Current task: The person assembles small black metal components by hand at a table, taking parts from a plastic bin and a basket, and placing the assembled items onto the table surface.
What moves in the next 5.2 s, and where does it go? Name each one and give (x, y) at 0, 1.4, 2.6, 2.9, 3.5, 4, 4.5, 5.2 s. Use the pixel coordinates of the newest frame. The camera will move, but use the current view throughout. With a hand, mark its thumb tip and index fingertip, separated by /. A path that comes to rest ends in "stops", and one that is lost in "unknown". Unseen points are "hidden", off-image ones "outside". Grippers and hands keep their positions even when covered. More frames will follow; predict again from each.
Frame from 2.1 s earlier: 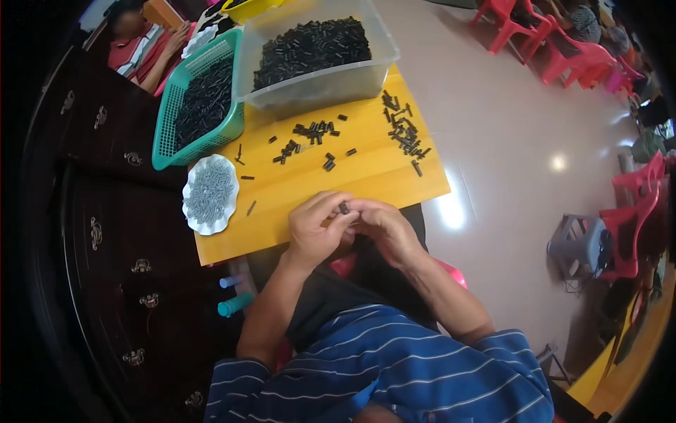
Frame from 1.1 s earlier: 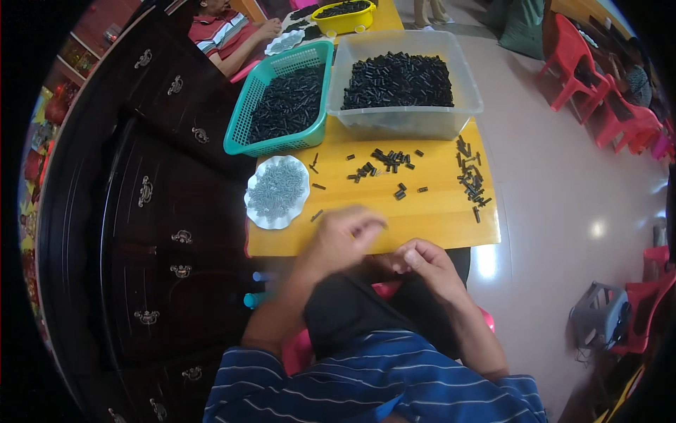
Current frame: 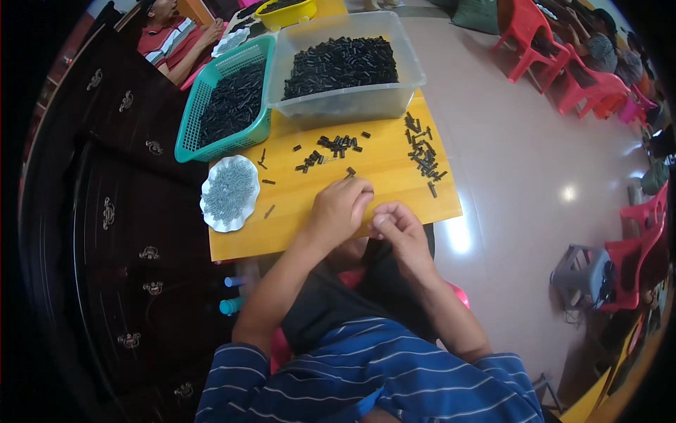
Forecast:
small black metal sleeve: hidden (365, 223) (355, 244) (364, 234) (367, 225) (366, 224) (364, 226) (358, 229)
left hand: (368, 194)/(366, 192) (328, 171)/(324, 170) (348, 241)/(349, 226) (313, 195)/(310, 187) (318, 162)/(316, 154) (335, 150)/(329, 150) (327, 169)/(325, 167) (346, 227)/(349, 221)
right hand: (377, 219)/(373, 213) (372, 219)/(367, 217) (362, 241)/(354, 237) (372, 230)/(368, 227) (377, 221)/(369, 220) (375, 220)/(368, 219) (373, 223)/(365, 220) (364, 228)/(364, 221)

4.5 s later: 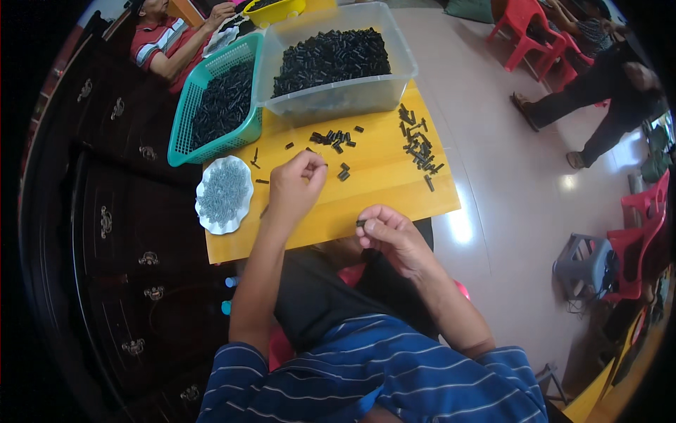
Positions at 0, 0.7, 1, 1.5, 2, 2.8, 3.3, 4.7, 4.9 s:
left hand: (321, 165)/(320, 164) (342, 224)/(345, 218) (344, 224)/(345, 221) (344, 222)/(346, 219) (351, 227)/(350, 197) (358, 224)/(356, 214) (358, 225)/(357, 214) (361, 225)/(362, 210) (359, 223)/(359, 207)
right hand: (370, 220)/(362, 217) (361, 224)/(360, 217) (358, 229)/(361, 224) (359, 229)/(364, 225) (367, 220)/(359, 211) (369, 215)/(358, 219) (371, 214)/(357, 219) (378, 213)/(359, 213) (378, 213)/(359, 212)

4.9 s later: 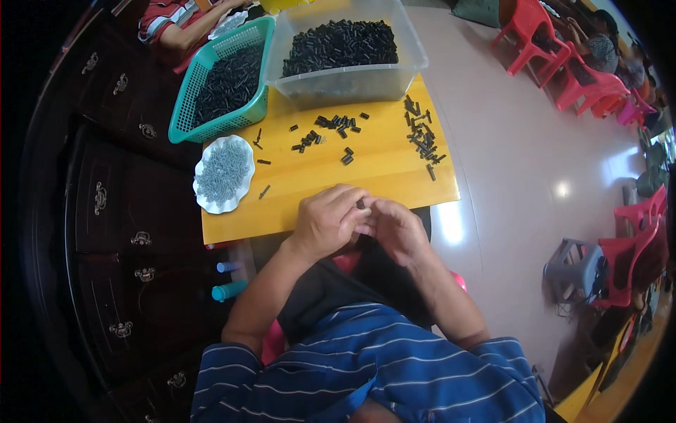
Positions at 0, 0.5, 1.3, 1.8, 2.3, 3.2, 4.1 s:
left hand: (361, 207)/(363, 191) (360, 212)/(363, 191) (271, 131)/(268, 112) (324, 143)/(323, 135) (324, 147)/(320, 146) (346, 216)/(348, 211) (321, 189)/(320, 194)
right hand: (381, 199)/(361, 197) (371, 205)/(354, 202) (355, 219)/(346, 224) (354, 221)/(345, 223) unknown

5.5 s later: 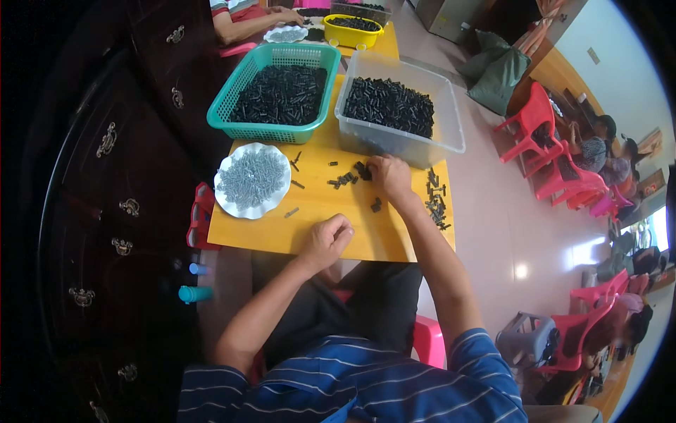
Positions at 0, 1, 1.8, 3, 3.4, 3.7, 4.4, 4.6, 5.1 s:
small black metal sleeve: hidden hidden (373, 178) hidden hidden hidden (383, 240) (388, 239) hidden
left hand: (351, 228)/(346, 230) (350, 227)/(347, 230) (328, 211)/(329, 215) (320, 188)/(317, 189) (301, 186)/(300, 180) (344, 216)/(344, 218) (359, 224)/(357, 224) (359, 206)/(356, 205) (369, 200)/(367, 199)
right hand: (373, 164)/(371, 162) (365, 171)/(366, 164) (372, 166)/(377, 163) (370, 244)/(367, 244) (365, 240)/(364, 235) (382, 243)/(378, 236) (390, 236)/(385, 236) (395, 233)/(389, 237) (386, 239)/(384, 241)

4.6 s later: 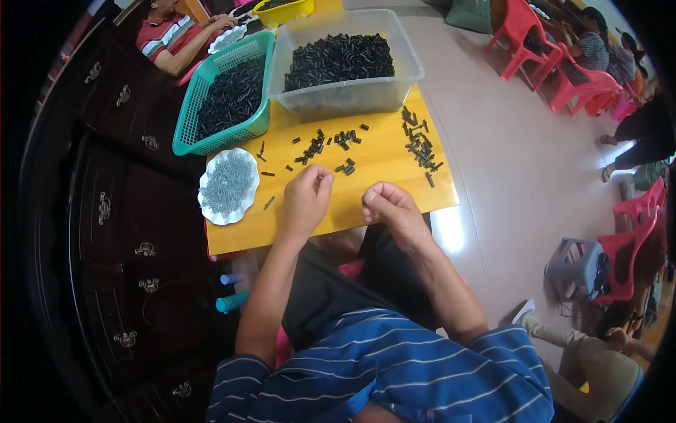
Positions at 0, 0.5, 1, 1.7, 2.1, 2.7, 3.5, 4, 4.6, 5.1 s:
small black metal sleeve: (364, 201) hidden hidden (355, 211) (351, 209) (353, 206) (357, 202) (351, 207) (347, 215) (342, 227)
left hand: (330, 174)/(327, 175) (343, 164)/(340, 164) (334, 169)/(331, 164) (348, 205)/(348, 198) (336, 201)/(335, 186) (347, 212)/(355, 193) (350, 207)/(347, 202) (334, 201)/(333, 192) (338, 212)/(332, 198) (337, 224)/(336, 207)
right hand: (369, 192)/(366, 199) (363, 202)/(362, 204) (360, 203)/(360, 205) (361, 203)/(354, 211) (358, 206)/(353, 208) (360, 207)/(354, 210) (364, 199)/(357, 198) (359, 203)/(351, 204) (352, 212)/(348, 216) (345, 224)/(344, 226)

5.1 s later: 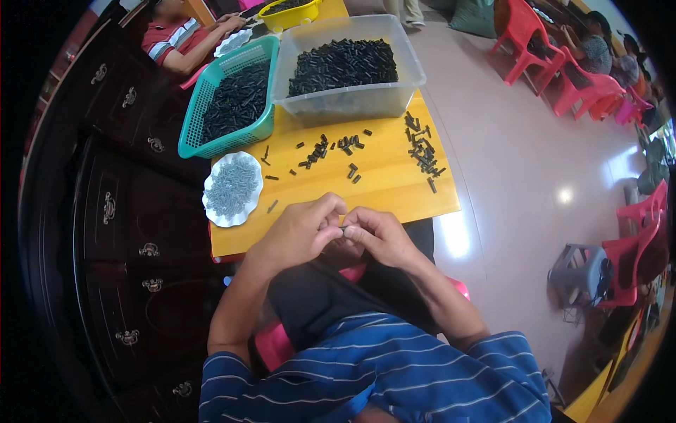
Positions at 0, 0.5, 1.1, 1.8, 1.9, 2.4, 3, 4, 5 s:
small black metal sleeve: (344, 231) (346, 217) (354, 215) (355, 217) (351, 221) hidden hidden hidden hidden
left hand: (339, 228)/(338, 212) (346, 220)/(345, 194) (353, 218)/(353, 200) (355, 221)/(356, 204) (355, 225)/(355, 208) (253, 155)/(253, 138) (298, 179)/(294, 163) (314, 194)/(311, 184) (349, 155)/(354, 141)
right hand: (347, 228)/(346, 230) (354, 217)/(346, 222) (363, 205)/(349, 211) (360, 206)/(347, 214) (359, 209)/(347, 216) (338, 243)/(348, 259) (379, 264)/(379, 262) outside (327, 278)/(340, 274)

